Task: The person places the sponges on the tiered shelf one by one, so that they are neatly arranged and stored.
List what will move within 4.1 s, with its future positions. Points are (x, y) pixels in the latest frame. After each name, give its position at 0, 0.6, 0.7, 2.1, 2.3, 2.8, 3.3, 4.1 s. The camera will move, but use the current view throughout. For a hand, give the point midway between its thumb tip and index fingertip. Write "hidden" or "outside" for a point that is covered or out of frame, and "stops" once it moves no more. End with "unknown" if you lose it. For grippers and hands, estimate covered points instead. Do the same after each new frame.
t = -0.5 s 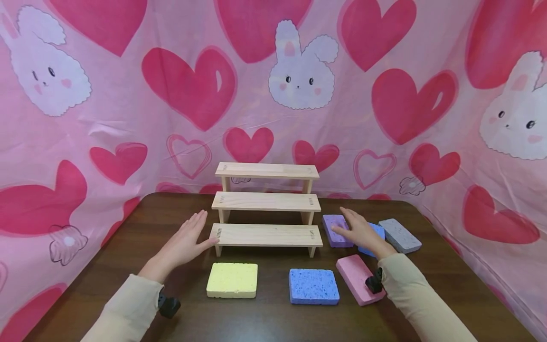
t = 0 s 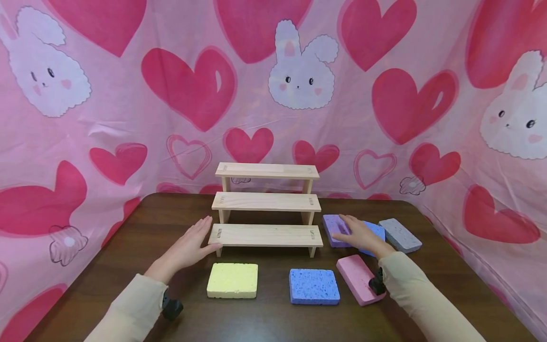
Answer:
purple sponge: (338, 230) (338, 230) (338, 230) (339, 229) (341, 226) (345, 215) (351, 199) (330, 182)
right hand: (337, 226) (337, 234) (337, 234) (342, 235) (345, 231) (352, 219) (357, 203) (335, 186)

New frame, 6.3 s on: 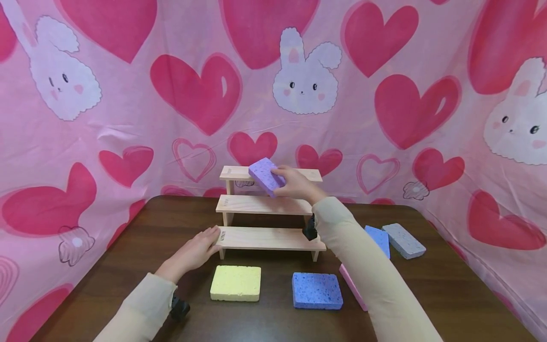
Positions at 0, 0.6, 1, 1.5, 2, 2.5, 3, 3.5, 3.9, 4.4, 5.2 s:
purple sponge: (268, 176) (260, 176) (259, 175) (259, 174) (259, 172) (256, 170) stops
right hand: (271, 180) (264, 179) (263, 181) (266, 178) (271, 174) (270, 173) (267, 169) (267, 169) (267, 169) (268, 171) (286, 184)

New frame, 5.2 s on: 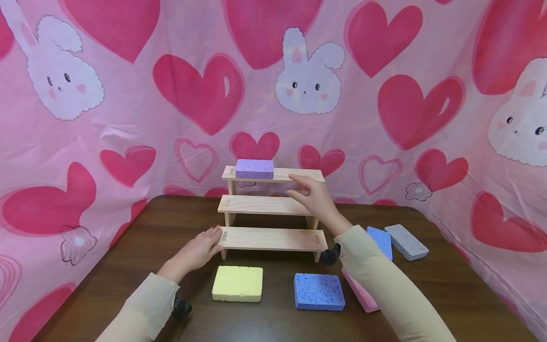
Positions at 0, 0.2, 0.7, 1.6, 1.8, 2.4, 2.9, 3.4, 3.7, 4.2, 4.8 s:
right hand: (288, 184) (294, 187) (312, 194) (348, 207) (354, 211) (368, 223) (375, 238) (376, 245) (375, 247) (376, 248) (379, 250)

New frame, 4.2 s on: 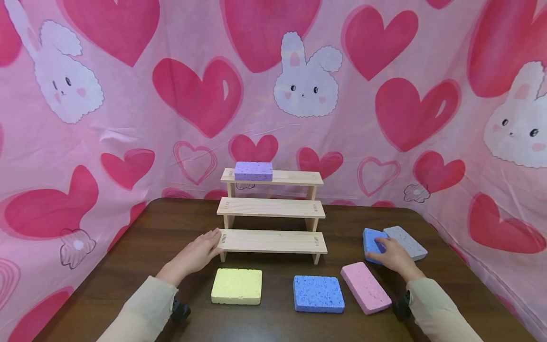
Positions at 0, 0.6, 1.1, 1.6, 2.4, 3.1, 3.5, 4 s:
blue sponge: (376, 246) (374, 245) (378, 237) (374, 220) (359, 197) (341, 187) (332, 183) (320, 181)
right hand: (374, 250) (378, 252) (384, 245) (382, 228) (367, 206) (349, 195) (339, 191) (326, 189)

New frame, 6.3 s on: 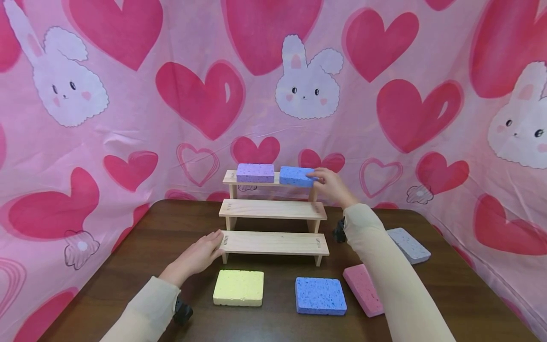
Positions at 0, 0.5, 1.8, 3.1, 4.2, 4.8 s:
right hand: (311, 179) (310, 176) (316, 179) (339, 210) (377, 222) (398, 229)

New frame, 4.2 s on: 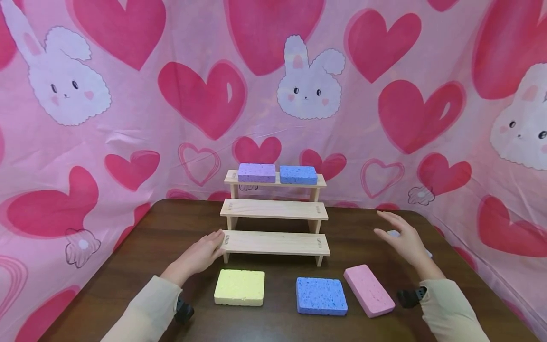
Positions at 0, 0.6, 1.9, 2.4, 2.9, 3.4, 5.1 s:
gray sponge: (410, 245) (410, 245) (408, 246) (407, 246) (407, 246) (402, 237) (359, 200)
right hand: (379, 223) (399, 230) (414, 253) (415, 254) (415, 252) (410, 245) (368, 213)

